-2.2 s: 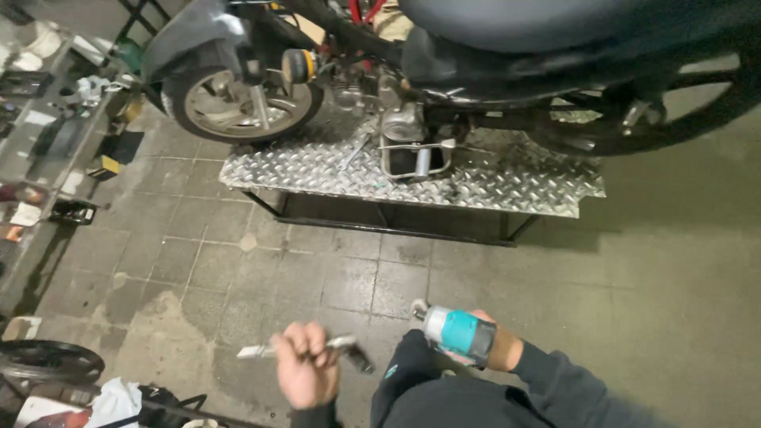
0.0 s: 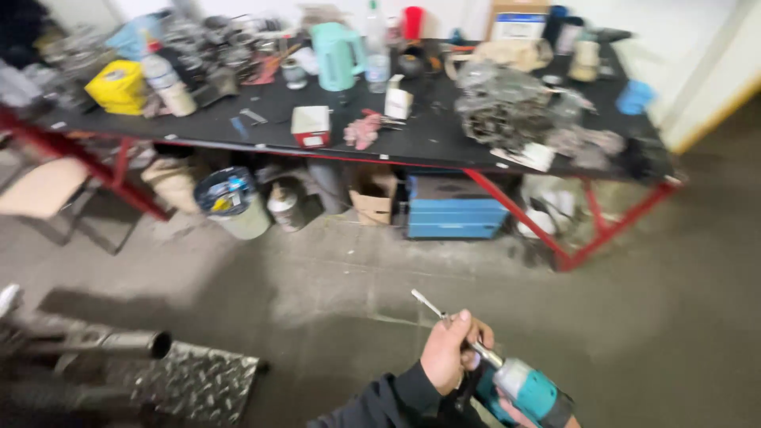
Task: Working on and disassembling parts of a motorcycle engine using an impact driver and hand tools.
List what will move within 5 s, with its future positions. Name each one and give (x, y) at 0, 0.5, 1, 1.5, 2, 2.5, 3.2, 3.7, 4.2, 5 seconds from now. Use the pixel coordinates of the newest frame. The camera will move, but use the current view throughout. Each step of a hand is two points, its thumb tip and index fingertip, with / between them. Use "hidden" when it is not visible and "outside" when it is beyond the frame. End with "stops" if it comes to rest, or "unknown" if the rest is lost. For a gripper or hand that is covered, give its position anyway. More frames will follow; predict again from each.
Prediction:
teal cordless impact driver: hidden hidden (357, 170) (200, 148) (82, 182) (49, 230) (53, 241) (45, 237) (51, 240) (53, 233)
long socket extension bar: (455, 327) (421, 180) (288, 174) (140, 176) (22, 222) (5, 275) (5, 284) (1, 276) (7, 280) (14, 272)
small metal socket wrench: (449, 321) (410, 178) (270, 161) (160, 224) (70, 239) (29, 258) (33, 268) (28, 262) (29, 263) (35, 254)
left hand: (467, 312)/(474, 339) (418, 163)/(433, 175) (274, 147)/(281, 143) (152, 213)/(165, 207) (55, 231)/(59, 231) (17, 252)/(1, 264) (14, 260)/(14, 277) (8, 255)/(7, 274) (10, 257)/(7, 278) (17, 248)/(13, 270)

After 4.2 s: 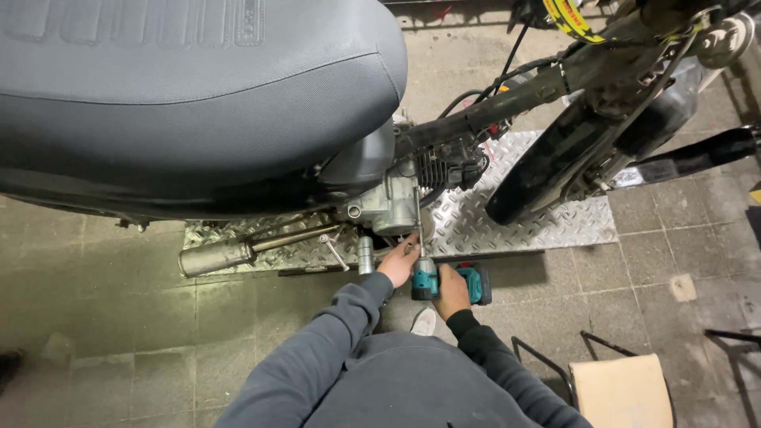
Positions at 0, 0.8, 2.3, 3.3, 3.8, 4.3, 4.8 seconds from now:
teal cordless impact driver: (426, 279) (420, 285) (414, 291) (393, 309) (358, 292) (372, 284) (367, 281)
long socket extension bar: (420, 231) (412, 238) (407, 230) (380, 253) (361, 240) (372, 239) (367, 237)
small metal socket wrench: (408, 250) (397, 258) (394, 263) (362, 274) (344, 275) (344, 277) (349, 285)
left hand: (419, 247)/(419, 232) (407, 256)/(408, 238) (405, 260)/(404, 242) (369, 268)/(377, 251) (348, 274)/(357, 267) (352, 280)/(360, 269) (357, 286)/(363, 276)
right hand: (434, 288)/(441, 275) (433, 293)/(434, 269) (430, 304)/(430, 278) (370, 314)/(373, 303) (337, 296)/(344, 281) (351, 286)/(352, 276) (345, 283)/(348, 275)

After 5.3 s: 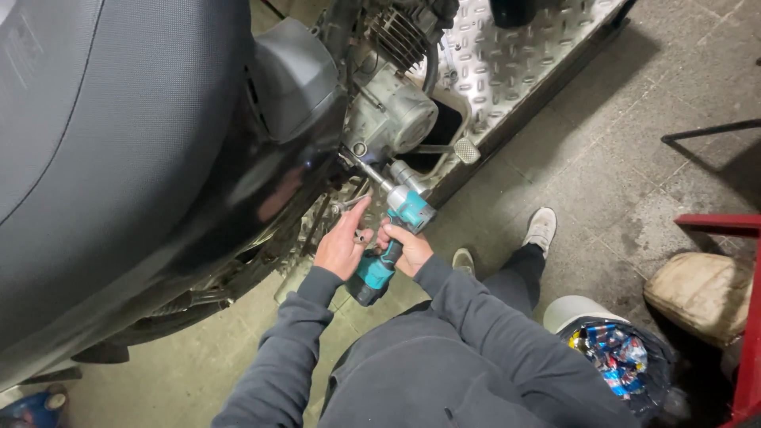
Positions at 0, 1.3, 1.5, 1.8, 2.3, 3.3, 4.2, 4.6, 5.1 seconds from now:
teal cordless impact driver: (410, 210) (403, 226) (402, 223) (402, 225) (405, 227) (519, 187) (471, 189) (458, 188) (468, 191)
long socket extension bar: (371, 172) (368, 190) (366, 187) (366, 188) (369, 189) (474, 123) (434, 133) stops
left hand: (370, 235)/(367, 199) (369, 236)/(366, 205) (367, 235)/(367, 207) (364, 235)/(365, 207) (363, 235)/(364, 206) (369, 229)/(371, 215) (368, 221)/(369, 207) stops
right hand: (387, 228)/(385, 224) (380, 244)/(377, 233) (384, 236)/(378, 232) (381, 238)/(376, 240) (384, 240)/(382, 241) (495, 196)/(500, 174) (457, 199)/(455, 195) (442, 199)/(452, 176) (451, 203)/(452, 185)

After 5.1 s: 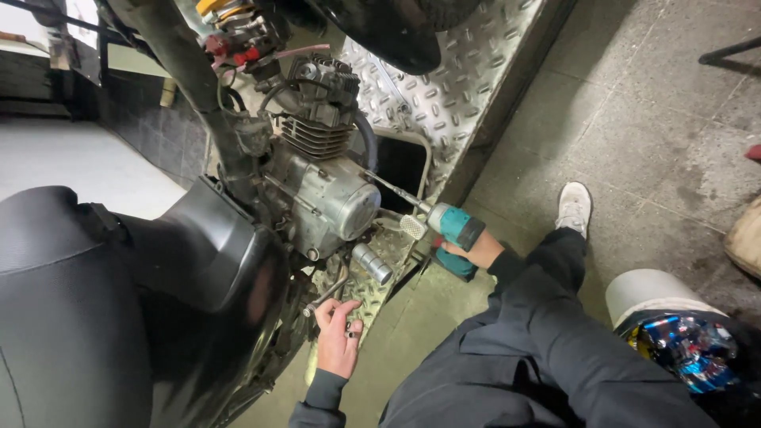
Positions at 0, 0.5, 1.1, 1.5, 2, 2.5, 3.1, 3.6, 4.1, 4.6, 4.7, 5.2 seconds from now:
teal cordless impact driver: (455, 226) (452, 223) (446, 229) (452, 225) (456, 218) (430, 200) (411, 216) (408, 213) (415, 203) (430, 200) (447, 200) (479, 252)
long socket extension bar: (396, 190) (392, 187) (390, 190) (396, 189) (409, 192) (377, 174) (366, 193) (368, 189) (380, 179) (384, 179) (389, 185) (416, 255)
small metal socket wrench: (351, 334) (347, 330) (341, 324) (346, 314) (360, 285) (274, 297) (251, 315) (264, 313) (292, 292) (298, 282) (291, 283) (303, 269)
left hand: (357, 322)/(354, 303) (354, 318)/(352, 300) (348, 312)/(346, 295) (355, 306)/(348, 292) (368, 277)/(353, 248) (289, 288)/(286, 284) (265, 313)/(264, 317) (278, 307)/(278, 315) (303, 279)/(300, 286) (309, 269)/(308, 277) (299, 270)/(302, 279) (308, 261)/(298, 257)
right hand: (443, 245)/(438, 226) (436, 246)/(437, 233) (432, 248)/(432, 243) (441, 250)/(435, 231) (446, 235)/(443, 228) (428, 213)/(420, 202) (415, 226)/(409, 210) (410, 227)/(400, 205) (417, 218)/(406, 201) (423, 220)/(417, 201) (435, 221)/(427, 200) (473, 261)/(463, 254)

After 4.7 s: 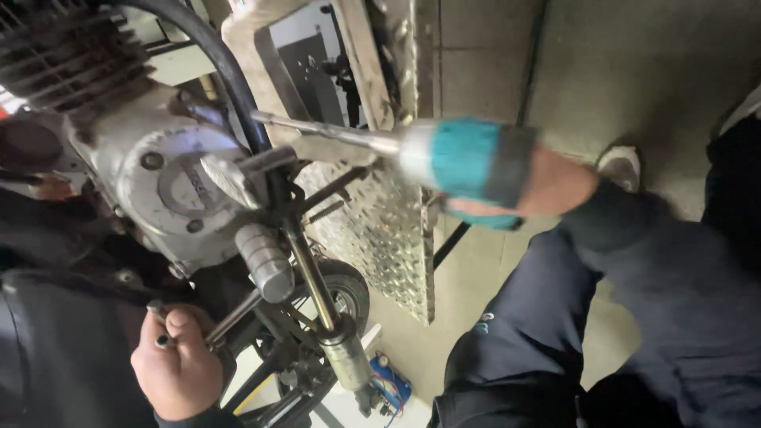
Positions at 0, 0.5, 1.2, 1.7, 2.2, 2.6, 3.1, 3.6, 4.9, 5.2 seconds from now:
teal cordless impact driver: (466, 162) (534, 302) outside hidden hidden outside (612, 128) hidden outside outside
long socket extension bar: (326, 131) (390, 297) outside hidden (196, 288) (241, 25) (385, 253) hidden outside outside
small metal socket wrench: (162, 332) (187, 303) (184, 315) (184, 356) (140, 393) outside outside outside hidden hidden
left hand: (177, 306)/(198, 317) (193, 289)/(183, 281) (260, 272)/(247, 280) (277, 307)/(259, 304) (263, 315)/(257, 323) (202, 392)/(200, 381) outside outside unknown
right hand: (440, 210)/(417, 163) (532, 300)/(508, 279) outside outside outside/(745, 181) (671, 1)/outside outside/(642, 15) unknown

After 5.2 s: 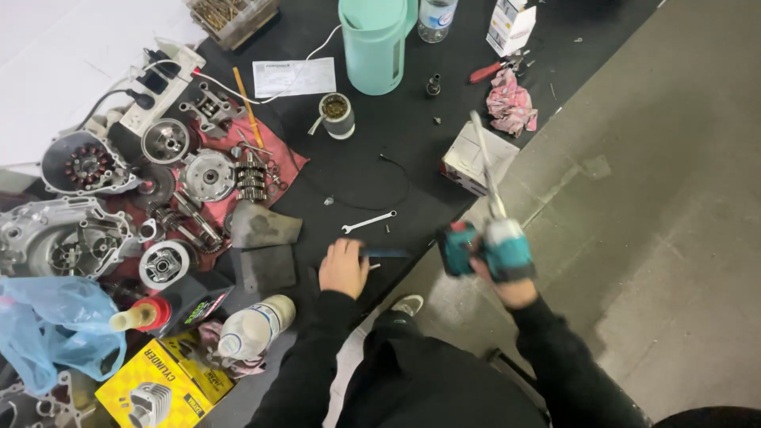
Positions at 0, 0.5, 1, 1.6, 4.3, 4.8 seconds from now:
teal cordless impact driver: (507, 251) (429, 179) (401, 161) hidden hidden hidden
long socket extension bar: (486, 165) (407, 107) (376, 97) hidden hidden hidden
small metal socket wrench: (372, 267) (351, 274) (351, 274) hidden hidden hidden
silver combination wrench: (369, 221) (361, 224) (334, 152) outside outside hidden
left hand: (368, 260)/(362, 247) (352, 244)/(342, 236) (343, 168)/(338, 164) outside unknown
right hand: (472, 260)/(478, 245) (411, 199)/(414, 183) (489, 264)/(486, 251) outside outside outside

